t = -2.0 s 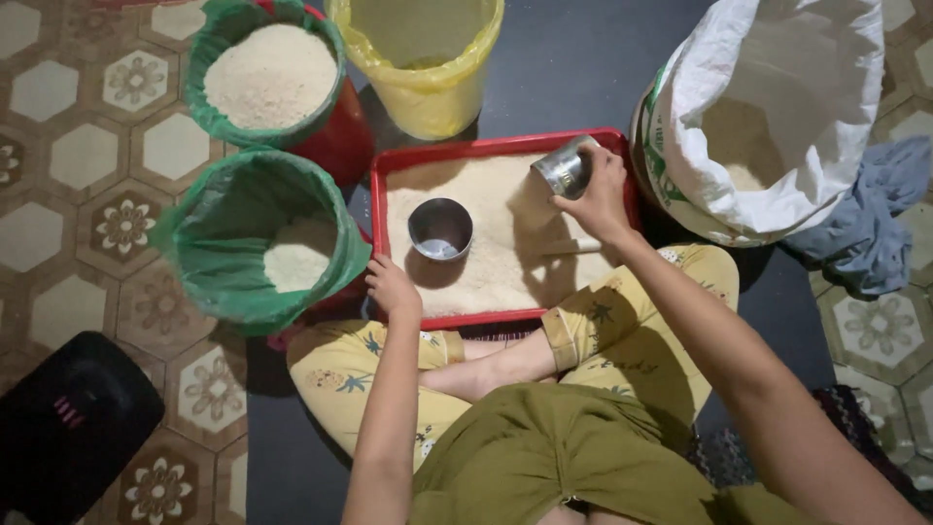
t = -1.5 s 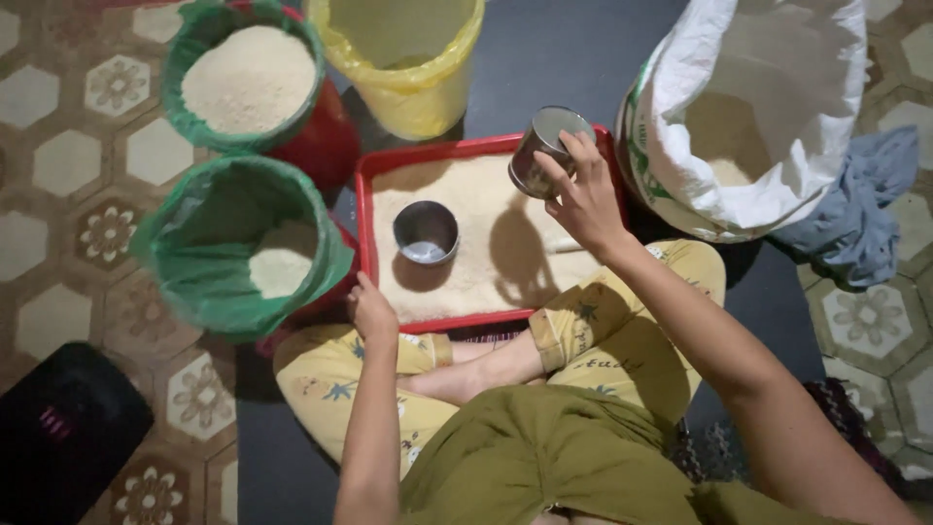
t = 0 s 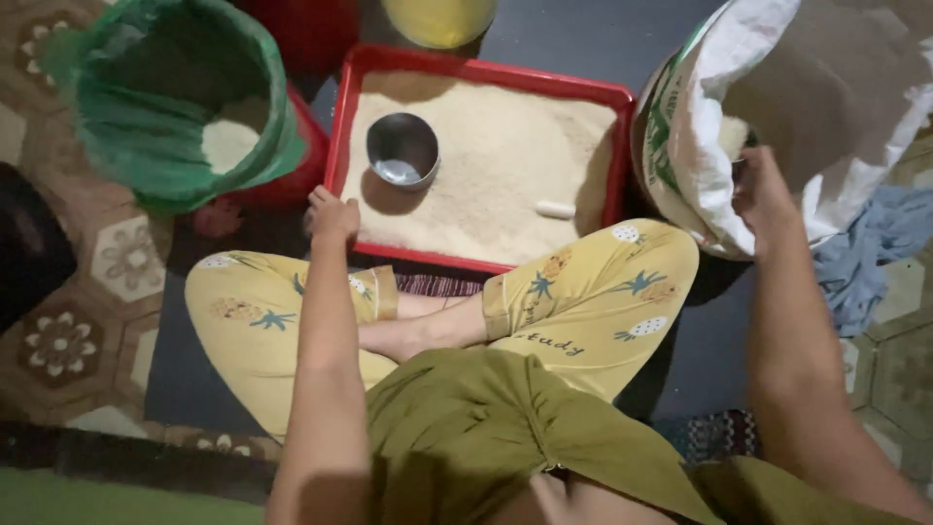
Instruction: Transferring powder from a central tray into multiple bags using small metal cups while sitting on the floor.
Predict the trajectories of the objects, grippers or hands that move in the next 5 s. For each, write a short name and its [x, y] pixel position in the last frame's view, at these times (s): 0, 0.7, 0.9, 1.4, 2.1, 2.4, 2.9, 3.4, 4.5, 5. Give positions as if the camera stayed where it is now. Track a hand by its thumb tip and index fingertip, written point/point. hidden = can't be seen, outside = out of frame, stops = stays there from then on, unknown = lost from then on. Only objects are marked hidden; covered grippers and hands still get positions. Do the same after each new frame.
shiny metal can: [733, 144] [730, 105] [600, 113] [549, 129] [718, 47] [794, 111] [682, 145] [694, 143] [575, 91] [522, 87]
left hand: [349, 198]/[324, 194] [341, 204]/[338, 199] [339, 205]/[335, 203] [370, 219]/[360, 209] [453, 238]/[440, 242] [449, 229]/[433, 235] [454, 230]/[437, 239] [457, 232]/[439, 236] [450, 255]/[448, 241] [450, 257]/[447, 244]
right hand: [750, 150]/[724, 154] [808, 106]/[754, 86] [633, 126]/[624, 114] [513, 155]/[560, 109] [653, 86]/[770, 76] [761, 121]/[771, 82] [669, 153]/[701, 121] [702, 128]/[699, 130] [547, 96]/[610, 72] [498, 131]/[520, 62]

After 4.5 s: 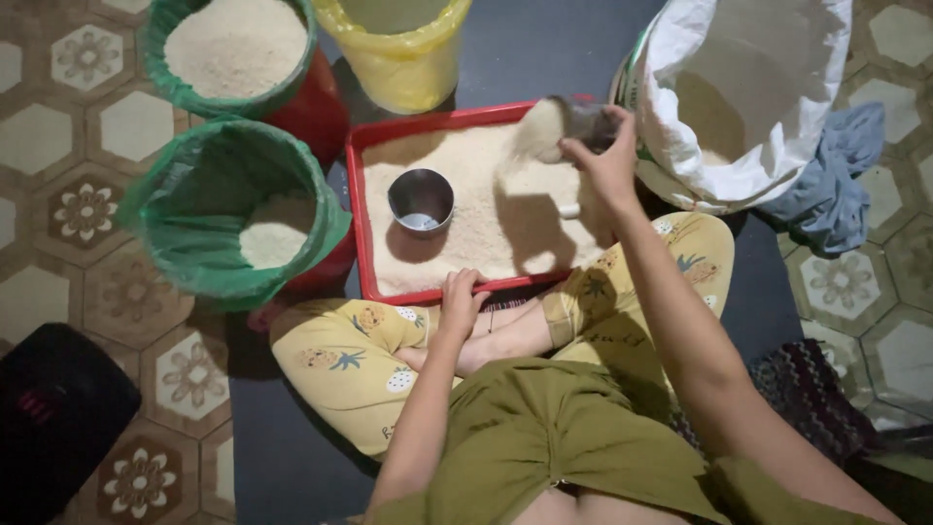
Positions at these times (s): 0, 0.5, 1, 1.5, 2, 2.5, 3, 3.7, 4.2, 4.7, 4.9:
shiny metal can: [570, 128] [520, 135] [510, 155] [483, 177] [483, 177] [483, 177] [483, 177] [496, 174] [515, 183] [508, 180] [526, 171]
dark gray cup: [421, 203] [421, 203] [421, 203] [421, 203] [421, 203] [421, 203] [421, 203] [413, 208] [421, 192] [426, 184] [413, 186]
short white tube: [569, 210] hidden hidden hidden hidden [546, 165] [572, 165] [589, 155] stops
left hand: [490, 296]/[486, 284] [492, 297]/[486, 287] [416, 226]/[394, 224] [484, 200]/[479, 193] [476, 206]/[469, 202] [475, 205]/[468, 204] [402, 227]/[382, 225] [403, 218]/[385, 243] [415, 213]/[396, 209] [443, 197]/[381, 182] [450, 200]/[383, 167]
right hand: [557, 140]/[603, 108] [515, 178]/[526, 118] [517, 157]/[545, 131] [546, 195]/[555, 178] [575, 211]/[573, 198] [560, 172]/[562, 154] [581, 214]/[588, 204] [503, 189]/[496, 177] [534, 187]/[538, 195] [490, 211]/[536, 160] [502, 200]/[554, 154]

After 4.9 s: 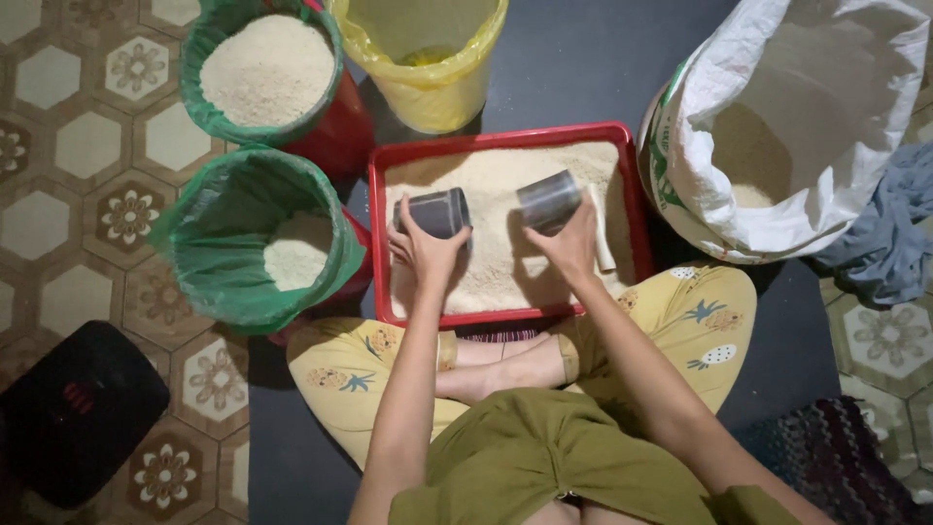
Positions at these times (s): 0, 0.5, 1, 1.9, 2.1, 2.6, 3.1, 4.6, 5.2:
shiny metal can: [550, 200] [531, 204] [553, 196] [550, 206] [531, 213] [534, 192] [512, 204] [519, 211] [520, 213]
dark gray cup: [434, 216] [459, 215] [439, 218] [461, 217] [467, 218] [438, 206] [451, 179] [411, 250] [413, 254]
short white tube: [601, 238] [601, 238] [601, 238] [601, 238] [601, 238] [601, 238] [601, 238] [510, 180] [573, 256]
left hand: [470, 229]/[407, 194] [498, 232]/[437, 194] [481, 237]/[420, 197] [501, 235]/[447, 200] [506, 236]/[451, 201] [442, 214]/[382, 203] [490, 209]/[423, 157] [486, 251]/[458, 224] [552, 232]/[498, 184]
right hand: [522, 231]/[577, 187] [506, 233]/[557, 194] [558, 200]/[568, 205] [563, 213]/[560, 217] [548, 213]/[545, 223] [545, 207]/[543, 207] [511, 230]/[508, 226] [554, 194]/[536, 174] [596, 267]/[585, 239]

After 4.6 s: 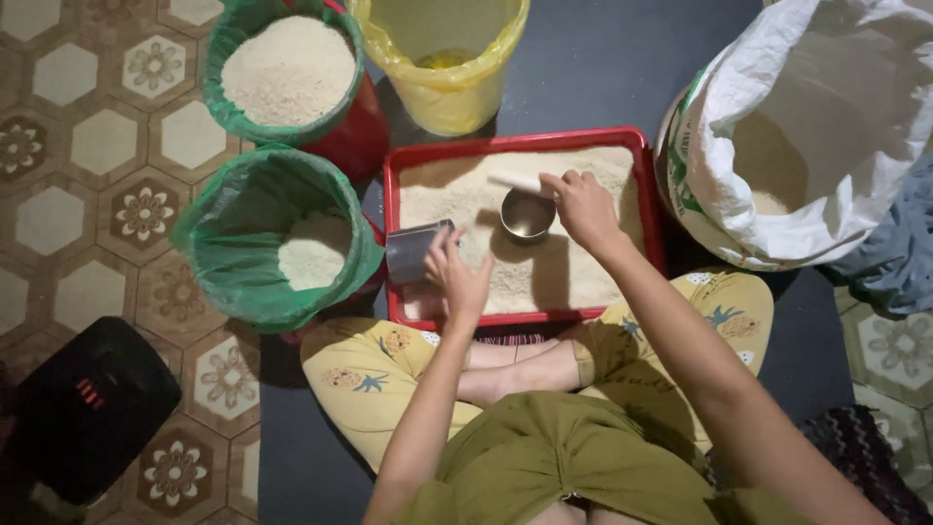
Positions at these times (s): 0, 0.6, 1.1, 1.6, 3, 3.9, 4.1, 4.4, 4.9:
shiny metal can: [526, 214] [527, 216] [522, 195] [249, 291] [266, 214] [593, 201] [589, 205] [569, 209] [555, 208]
dark gray cup: [418, 252] [420, 257] [420, 257] [420, 257] [420, 257] [427, 245] [429, 242] [456, 224] [478, 220]
short white tube: [522, 184] [580, 260] [583, 268] [571, 269] stops
left hand: [493, 254]/[465, 227] [560, 236]/[505, 187] [555, 207]/[495, 174] [298, 288]/[194, 240] [293, 259]/[284, 155] [464, 253]/[395, 226] [463, 249]/[402, 218] [494, 236]/[435, 196] [498, 222]/[432, 206]
right hand: [561, 198]/[543, 178] [603, 271]/[591, 243] [602, 262]/[598, 249] [597, 263]/[593, 250] [590, 255]/[588, 243] [600, 212]/[605, 221] [596, 214]/[600, 222] [572, 221]/[574, 227] [560, 221]/[563, 229]

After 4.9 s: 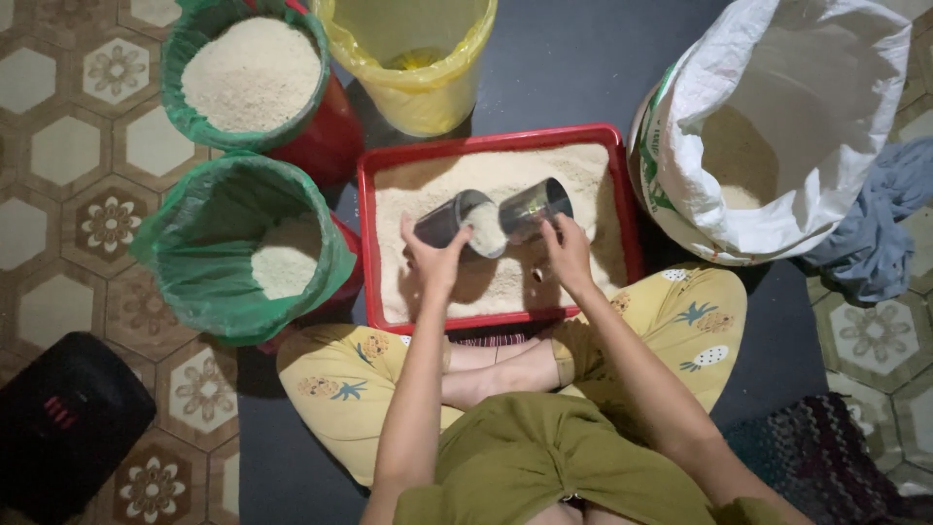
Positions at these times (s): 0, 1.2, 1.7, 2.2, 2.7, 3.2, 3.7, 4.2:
shiny metal can: [535, 210] [515, 213] [515, 213] [515, 213] [515, 213] [507, 215] [342, 311] [239, 312]
dark gray cup: [458, 225] [488, 163] [483, 157] [420, 249] [406, 262] stops
short white tube: [541, 271] [555, 271] [557, 272] [512, 191] [544, 240] [588, 240] stops
left hand: [477, 226]/[411, 211] [511, 208]/[487, 130] [514, 199]/[476, 124] [450, 257]/[388, 230] [484, 244]/[458, 207] [539, 235]/[484, 187] [387, 322]/[292, 290] [286, 323]/[204, 281]
right hand: [540, 223]/[543, 231] [564, 274]/[565, 252] [569, 263]/[561, 256] [523, 204]/[518, 186] [539, 245]/[525, 238] [548, 275]/[542, 249] [554, 269]/[552, 245] [554, 267]/[554, 246]

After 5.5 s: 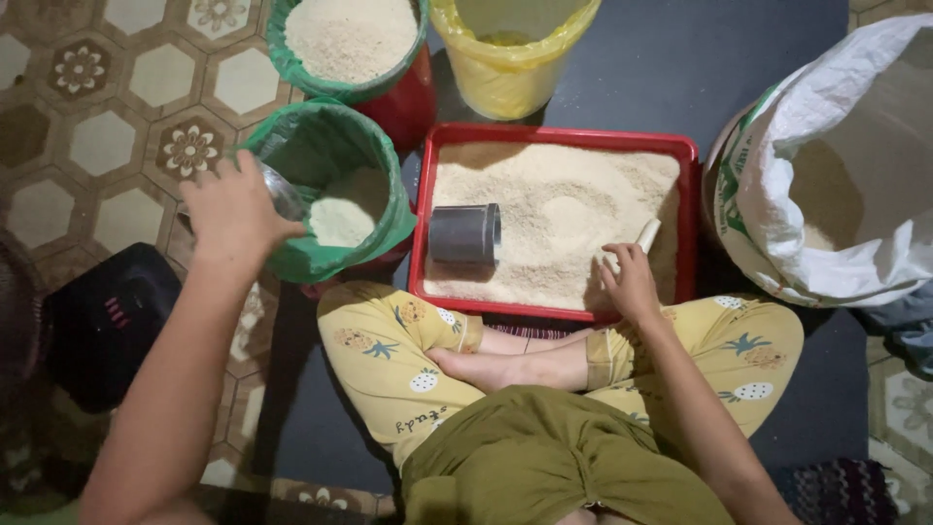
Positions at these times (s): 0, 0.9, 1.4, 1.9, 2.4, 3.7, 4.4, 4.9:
shiny metal can: [274, 195] [611, 210] [607, 219] [596, 219] [571, 203] stops
dark gray cup: [464, 235] [468, 232] [494, 212] [526, 206] [468, 218] [513, 171] [470, 235] [464, 236]
short white tube: [644, 239] [647, 244] [647, 244] [647, 244] [647, 244] [646, 245] [562, 220] [598, 262]
left hand: [304, 230]/[236, 156] [501, 223]/[442, 192] [532, 225]/[481, 181] [553, 206]/[494, 178] [476, 214]/[414, 198] [545, 188]/[486, 137] [501, 227]/[483, 195] [592, 237]/[555, 182]
right hand: [601, 268]/[604, 249] [620, 226]/[620, 230] [609, 231]/[608, 240] [606, 231]/[603, 240] [562, 234]/[563, 233] [624, 263]/[661, 239] [597, 228]/[575, 211] [612, 270]/[612, 237]

